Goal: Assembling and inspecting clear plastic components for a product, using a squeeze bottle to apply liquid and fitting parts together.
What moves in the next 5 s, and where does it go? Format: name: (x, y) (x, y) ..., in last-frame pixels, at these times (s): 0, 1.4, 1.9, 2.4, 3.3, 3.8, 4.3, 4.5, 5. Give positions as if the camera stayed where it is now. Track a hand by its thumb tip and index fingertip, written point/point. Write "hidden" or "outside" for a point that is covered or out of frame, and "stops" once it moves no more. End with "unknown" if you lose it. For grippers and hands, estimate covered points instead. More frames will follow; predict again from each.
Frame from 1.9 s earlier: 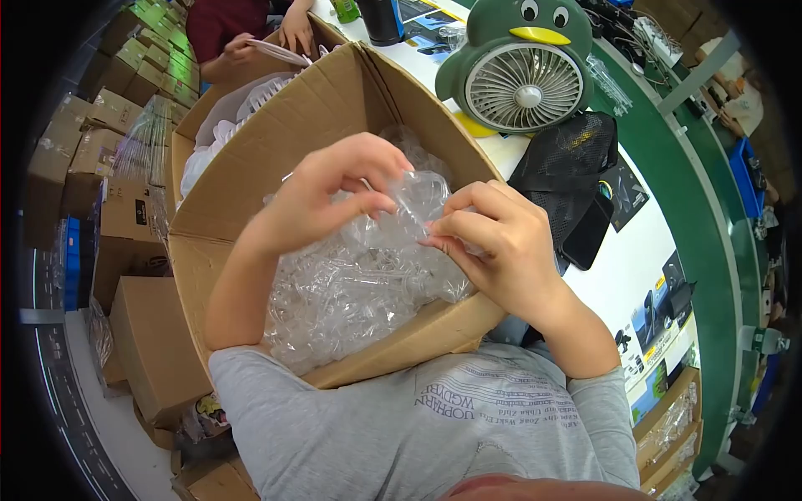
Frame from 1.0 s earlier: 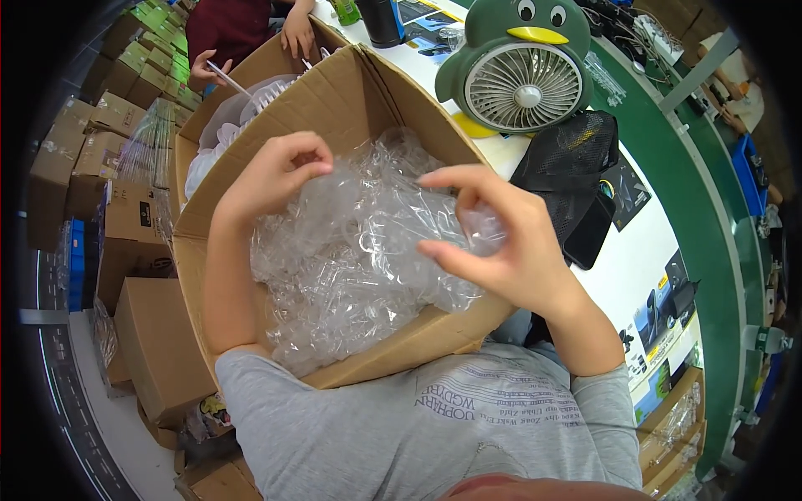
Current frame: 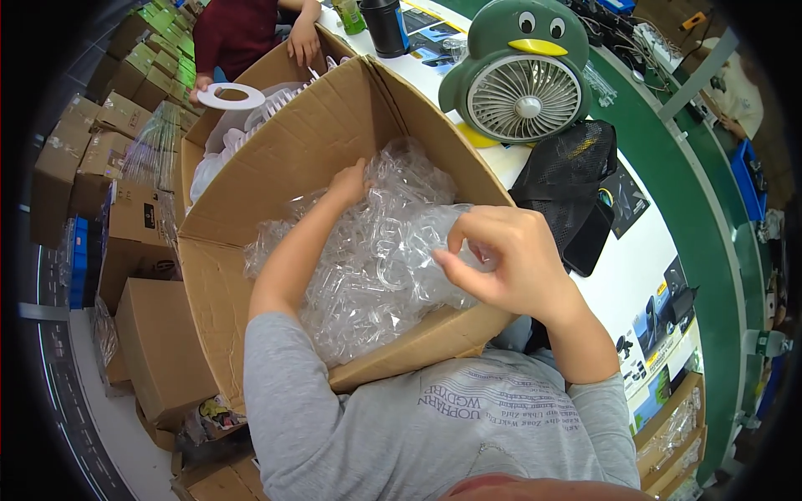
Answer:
bunch of clear plastic bags: (436, 257) (351, 171) (368, 199) (645, 310) (553, 460) (525, 417) hidden hidden hidden
left hand: (370, 179)/(361, 167) (306, 140)/(334, 130) (293, 83)/(307, 99) outside/(595, 455) (707, 230)/(723, 215) (656, 208)/(672, 194) (590, 314)/(637, 308) (546, 183)/(584, 140) (346, 247)/(360, 174)
right hand: (467, 245)/(470, 252) (386, 211)/(388, 187) (375, 174)/(383, 166) (665, 290)/(672, 282) (567, 453)/(581, 465) (515, 404)/(520, 411) (548, 448)/(551, 443) (570, 467)/(565, 467) (611, 436)/(612, 426)

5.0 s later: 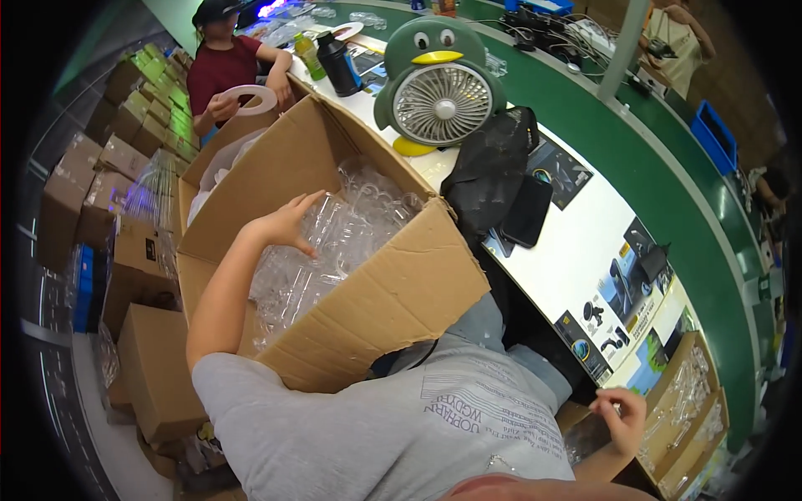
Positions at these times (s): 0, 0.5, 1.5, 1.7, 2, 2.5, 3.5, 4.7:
bunch of clear plastic flanged parts: (332, 228) (339, 222) (349, 256) (346, 257) (338, 256) (318, 148) (578, 218) (581, 216)
left hand: (313, 252)/(321, 190) (323, 229)/(320, 192) (349, 278)/(337, 224) (349, 278)/(333, 228) (343, 276)/(325, 223) (313, 190)/(270, 128) (563, 197)/(581, 222) (332, 265)/(332, 231)
right hand: (598, 407)/(595, 395) (478, 231)/(435, 189) (396, 237)/(346, 210) (397, 253)/(346, 216) (383, 255)/(345, 213) (391, 211)/(374, 120) (586, 267)/(607, 241) (620, 258)/(632, 240)

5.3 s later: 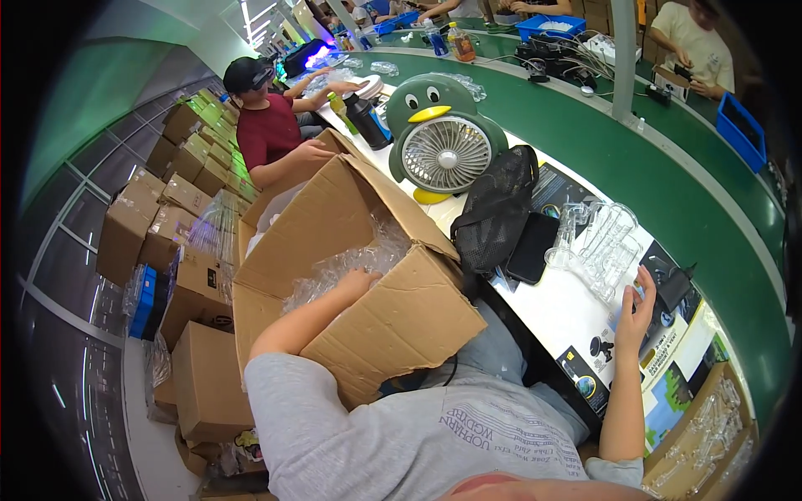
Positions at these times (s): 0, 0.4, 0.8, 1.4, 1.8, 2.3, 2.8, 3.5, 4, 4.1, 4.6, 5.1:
small bunch of clear plastic flanged parts: (368, 266) (352, 259) (291, 232) (520, 213) (560, 216) (557, 239) (553, 228) (552, 204) stops
clear plastic part with round flange: hidden hidden hidden (595, 238) (637, 265) (629, 284) (633, 287) (733, 314) (713, 224) (696, 217) (646, 164) (676, 195)
black squeeze bottle: (673, 288) (673, 288) (673, 288) (673, 288) (673, 288) (673, 288) (673, 288) (673, 288) (673, 288) (674, 289) (724, 266) (760, 303)
left hand: (376, 292)/(379, 277) (350, 275)/(354, 263) (286, 219)/(285, 204) (557, 188)/(566, 163) (603, 216)/(612, 200) (569, 225)/(583, 214) (561, 218)/(588, 190) (735, 284)/(738, 277) (723, 221)/(723, 177) (705, 211)/(703, 169) (660, 172)/(656, 137) (690, 226)/(691, 183)
right hand: (630, 289)/(640, 270) (633, 289)/(642, 271) (635, 290)/(643, 273) (613, 283)/(609, 242) (668, 266)/(665, 258) (633, 267)/(666, 257) (637, 274)/(667, 260) (702, 305)/(720, 292) (695, 301)/(700, 281) (681, 298)/(682, 277) (718, 262)/(733, 248) (768, 299)/(776, 282)

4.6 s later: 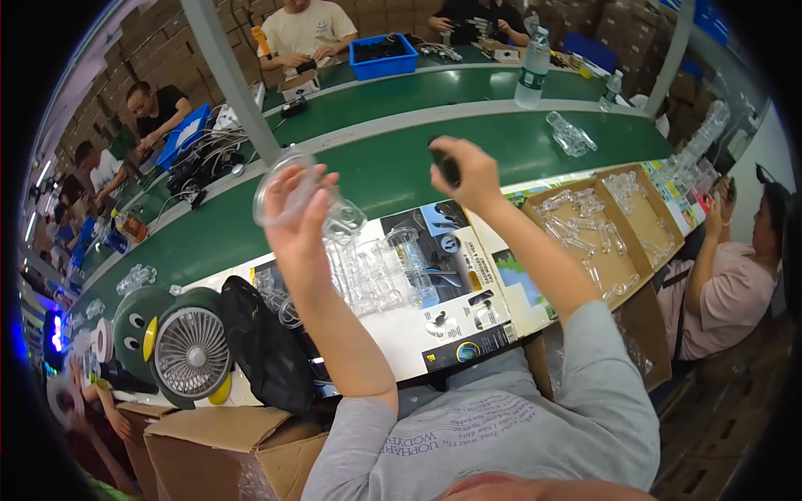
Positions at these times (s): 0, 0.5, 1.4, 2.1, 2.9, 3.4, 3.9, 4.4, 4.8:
clear plastic part with round flange: (307, 200) (355, 187) (367, 193) (367, 199) stops
black squeeze bottle: (447, 167) (507, 152) (507, 172) (514, 175) (519, 171) stops
left hand: (323, 193)/(297, 168) (389, 192)/(358, 162) (403, 199)/(370, 165) (406, 205)/(370, 168) (403, 211)/(361, 172) (400, 214)/(357, 173) (387, 212)/(339, 164) (363, 206)/(331, 165) (354, 207)/(340, 172)
right hand: (440, 171)/(441, 147) (511, 141)/(504, 121) (514, 166)/(507, 136) (523, 173)/(513, 139) (528, 165)/(517, 132) stops

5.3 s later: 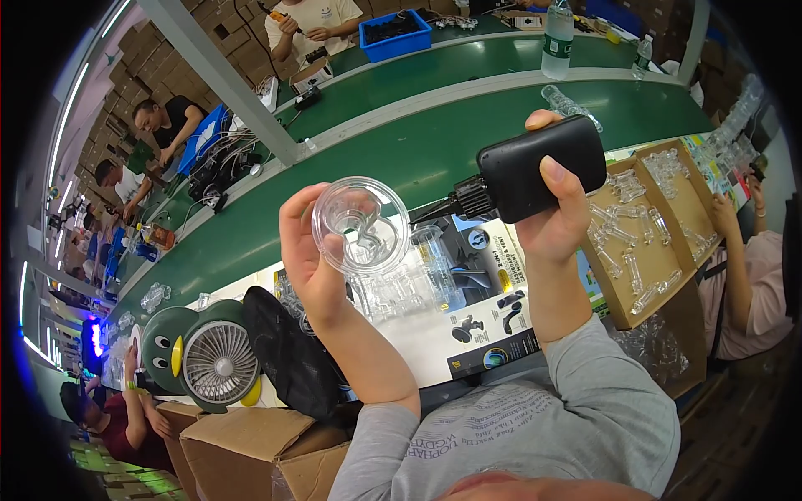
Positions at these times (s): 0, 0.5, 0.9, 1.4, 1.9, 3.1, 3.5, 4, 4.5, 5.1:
clear plastic part with round flange: (361, 227) (361, 242) (363, 263) (366, 279) (374, 300) (388, 325) (395, 329) (411, 330) (420, 328) (425, 325)
black squeeze bottle: (539, 169) (536, 170) (529, 172) (530, 175) (528, 177) (526, 181) (526, 182) (527, 183) (530, 185) hidden
left hand: (338, 235)/(321, 186) (336, 249)/(329, 191) (338, 256)/(332, 202) (338, 263)/(343, 212) (344, 282)/(361, 220) (369, 297)/(411, 219) (377, 296)/(394, 199) (392, 302)/(418, 205) (409, 307)/(431, 208) (413, 304)/(437, 213)
right hand: (549, 161)/(535, 120) (545, 166)/(530, 121) (538, 169)/(517, 125) (539, 173)/(516, 127) (538, 175)/(516, 128) (532, 183)/(501, 136) (531, 182)/(500, 137) stops

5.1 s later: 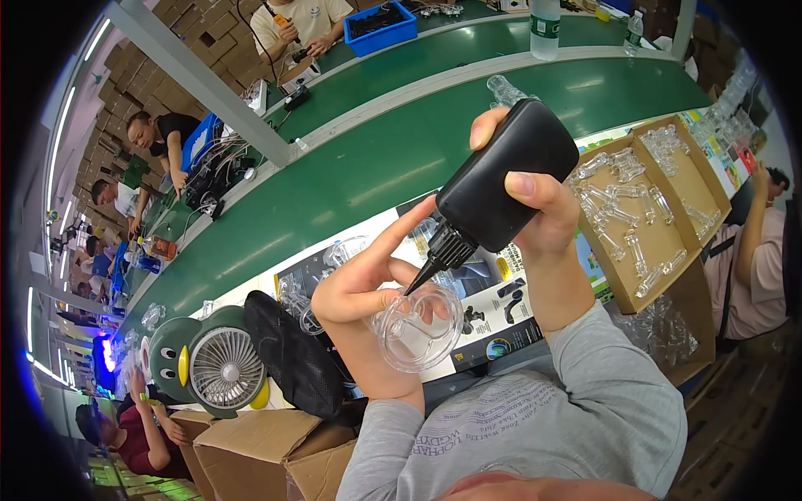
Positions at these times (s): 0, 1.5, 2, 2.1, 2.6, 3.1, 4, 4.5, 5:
clear plastic part with round flange: (417, 323) (328, 231) (441, 192) (457, 190) (509, 113) (491, 96) (426, 195) (418, 259) (416, 264)
clear plastic body with side arms: (506, 91) (506, 91) (506, 91) (506, 91) (483, 114) (448, 98) (285, 263) (280, 283) (288, 284)
left hand: (402, 302)/(424, 207) (296, 215)/(286, 168) (431, 184)/(382, 142) (454, 189)/(405, 141) (397, 187)/(349, 143) (370, 181)/(345, 145) (207, 278)/(215, 243) (198, 325)/(191, 270) (199, 328)/(185, 253)

